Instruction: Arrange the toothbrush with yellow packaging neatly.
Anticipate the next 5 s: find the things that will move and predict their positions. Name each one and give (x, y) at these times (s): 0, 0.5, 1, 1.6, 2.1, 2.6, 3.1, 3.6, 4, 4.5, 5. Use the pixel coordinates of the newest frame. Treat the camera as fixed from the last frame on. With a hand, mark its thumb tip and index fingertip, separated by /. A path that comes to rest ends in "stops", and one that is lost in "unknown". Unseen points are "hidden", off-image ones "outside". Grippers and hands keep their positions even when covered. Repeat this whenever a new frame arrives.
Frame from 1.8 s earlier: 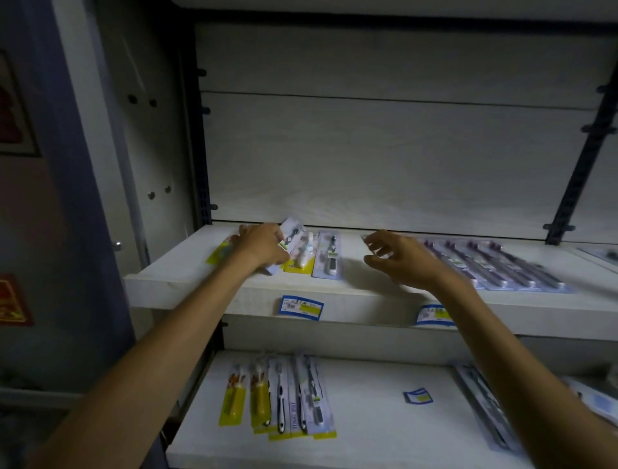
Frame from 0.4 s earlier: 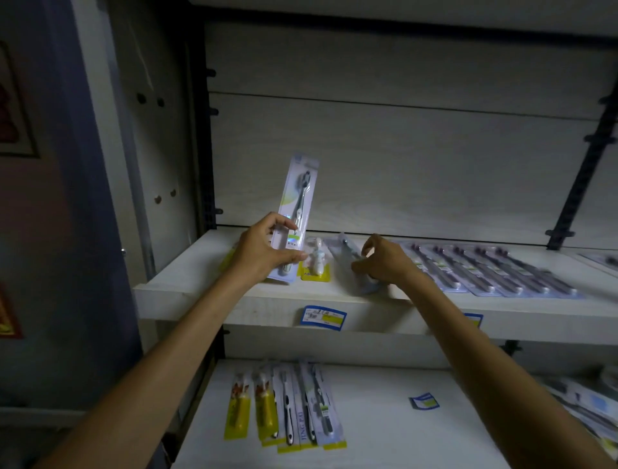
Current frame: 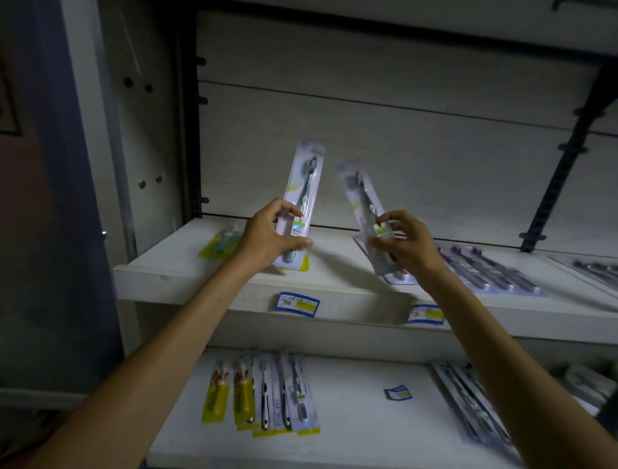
dark toothbrush in lavender pack: (300, 203) (441, 217) (524, 241) outside outside outside outside outside outside outside outside
dark toothbrush in lavender pack: (367, 215) (542, 236) outside outside outside outside outside outside outside outside outside
left hand: (311, 245)/(299, 219) (464, 275)/(453, 244) (567, 308)/(548, 275) outside outside outside outside outside outside outside outside
right hand: (371, 239)/(380, 223) (522, 273)/(534, 254) (617, 309)/outside outside outside outside outside outside outside outside outside

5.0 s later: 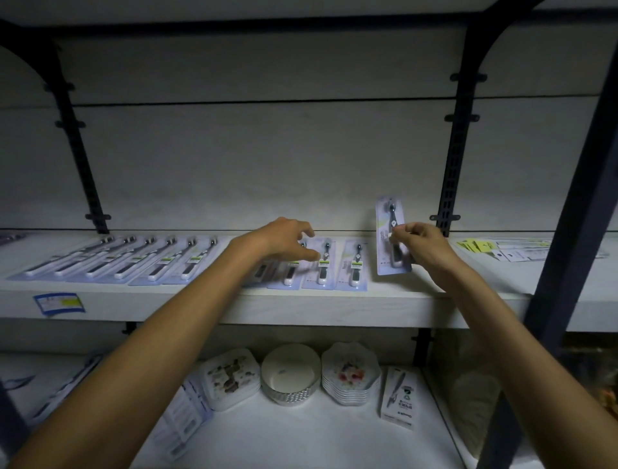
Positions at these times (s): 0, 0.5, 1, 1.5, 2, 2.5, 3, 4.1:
dark toothbrush in lavender pack: (391, 236) (382, 261) (375, 260) (375, 260) (375, 260) (375, 260) hidden hidden
left hand: (320, 255)/(313, 234) (299, 260)/(293, 239) (234, 267)/(231, 246) (124, 275)/(139, 252) (42, 308)/(69, 279) outside outside outside
right hand: (396, 233)/(390, 240) (382, 255)/(383, 247) (291, 262)/(291, 244) (179, 273)/(196, 250) (95, 306)/(117, 276) outside outside outside

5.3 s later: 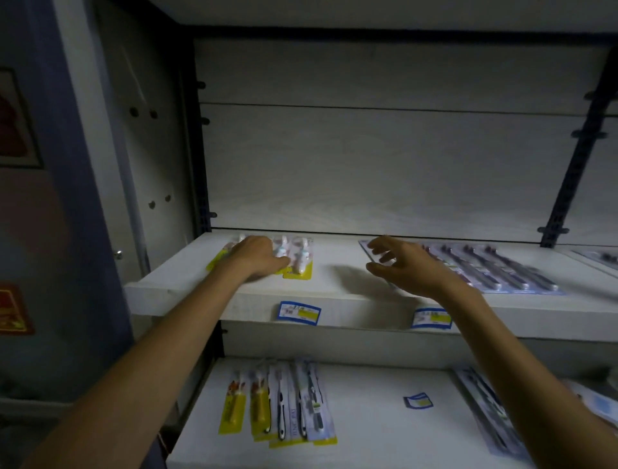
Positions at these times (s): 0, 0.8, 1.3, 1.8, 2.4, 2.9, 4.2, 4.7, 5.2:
white kids' toothbrush in yellow pack: (281, 252) (281, 252) (281, 252) (287, 257) (287, 245) (276, 222) (276, 219) (309, 219) (320, 247)
white kids' toothbrush in yellow pack: (301, 258) (301, 258) (301, 258) (301, 258) (301, 258) (301, 258) (329, 237) (377, 217) (395, 222)
left hand: (291, 258)/(268, 256) (286, 255)/(272, 247) (290, 259)/(276, 252) (291, 262)/(275, 254) (294, 253)/(289, 237) (280, 243)/(287, 222) (282, 255)/(283, 229) (316, 258)/(319, 229) (330, 271)/(330, 247)
right hand: (368, 263)/(368, 243) (368, 264)/(370, 244) (375, 267)/(375, 248) (374, 264)/(373, 246) (364, 260)/(363, 242) (341, 263)/(345, 250) (328, 247)/(332, 231) (379, 246)/(381, 225) (394, 246)/(399, 224)

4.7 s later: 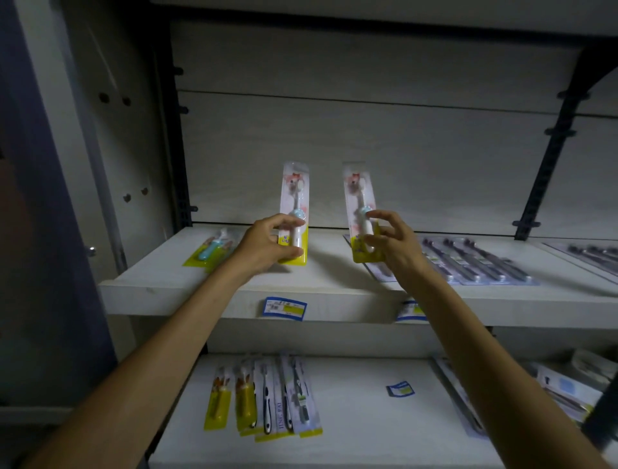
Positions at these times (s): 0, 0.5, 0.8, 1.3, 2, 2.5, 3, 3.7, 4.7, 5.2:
white kids' toothbrush in yellow pack: (295, 214) (306, 242) (300, 252) (299, 260) stops
white kids' toothbrush in yellow pack: (362, 212) (382, 216) (377, 215) (349, 240) (335, 257) (329, 257) stops
left hand: (302, 253)/(304, 223) (316, 265)/(315, 242) (317, 265)/(311, 248) (289, 260)/(283, 240) (283, 259)/(281, 239) (252, 267)/(247, 246) (207, 256)/(197, 240) (206, 257)/(186, 245) (213, 258)/(183, 243) (212, 256)/(184, 243)
right hand: (364, 240)/(366, 219) (378, 240)/(384, 219) (373, 238)/(378, 217) (345, 246)/(353, 235) (333, 255)/(347, 239) (318, 259)/(325, 240) (258, 251)/(268, 235) (271, 246)/(281, 235) (277, 242)/(284, 234) (278, 241)/(285, 235)

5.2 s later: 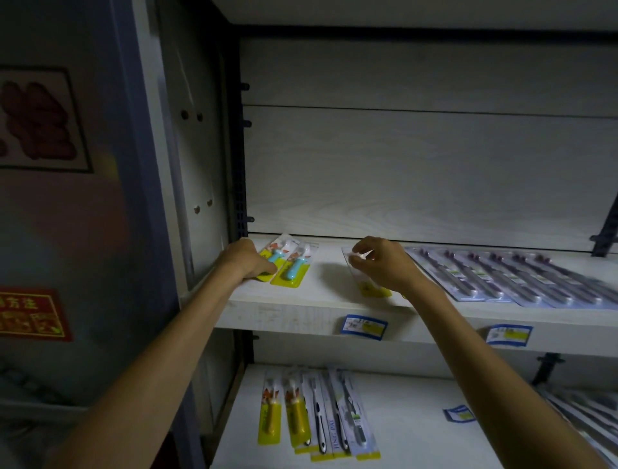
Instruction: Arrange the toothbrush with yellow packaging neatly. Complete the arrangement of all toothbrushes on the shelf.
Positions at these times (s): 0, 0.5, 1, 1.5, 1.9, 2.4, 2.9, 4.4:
teal kids' toothbrush in yellow fox pack: (275, 257) (272, 230) (277, 221) (264, 219) (256, 209) (248, 214) (252, 216) (301, 251)
teal kids' toothbrush in yellow fox pack: (295, 265) (295, 265) (295, 265) (295, 265) (298, 266) (310, 263) (312, 251) (379, 223)
left hand: (279, 269)/(249, 254) (282, 263)/(271, 236) (286, 261)/(284, 230) (279, 259)/(272, 234) (273, 260)/(263, 232) (264, 259)/(254, 233) (273, 260)/(262, 233) (314, 286)/(308, 260)
right hand: (349, 256)/(353, 248) (345, 254)/(349, 247) (335, 258)/(340, 247) (325, 262)/(329, 250) (295, 261)/(316, 262) (296, 265)/(322, 264) (308, 261)/(314, 241) (381, 253)/(383, 229)

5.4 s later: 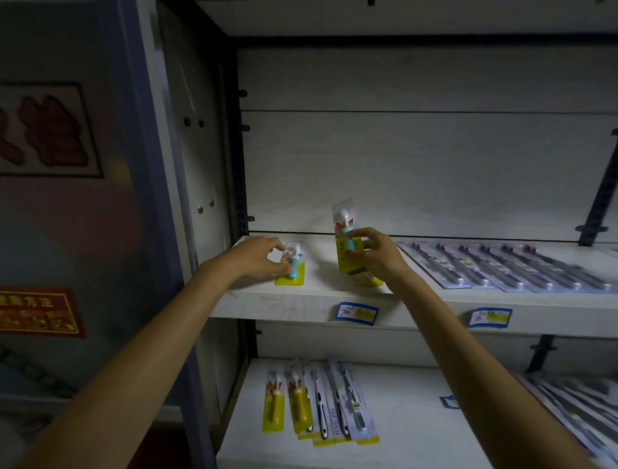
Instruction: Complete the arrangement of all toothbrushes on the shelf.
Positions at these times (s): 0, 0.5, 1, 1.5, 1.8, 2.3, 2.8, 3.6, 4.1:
teal kids' toothbrush in yellow fox pack: (293, 264) (292, 264) (292, 264) (292, 264) (294, 262) (302, 263) (307, 264) stops
teal kids' toothbrush in yellow fox pack: (349, 237) (320, 262) (325, 265) (325, 265) (324, 265) (326, 262) (330, 269) stops
left hand: (292, 269)/(284, 247) (288, 270)/(280, 248) (284, 269)/(281, 247) (293, 270)/(291, 254) (302, 265)/(304, 260) (313, 278)/(317, 270) (335, 266)/(331, 252) (343, 277)/(343, 270) (348, 277)/(348, 275)
right hand: (344, 254)/(349, 237) (310, 264)/(319, 251) (332, 257)/(340, 237) (345, 266)/(349, 248) (327, 269)/(329, 260) (320, 277)/(321, 276) (363, 264)/(367, 251) (353, 283)/(358, 286) (391, 273)/(402, 290)

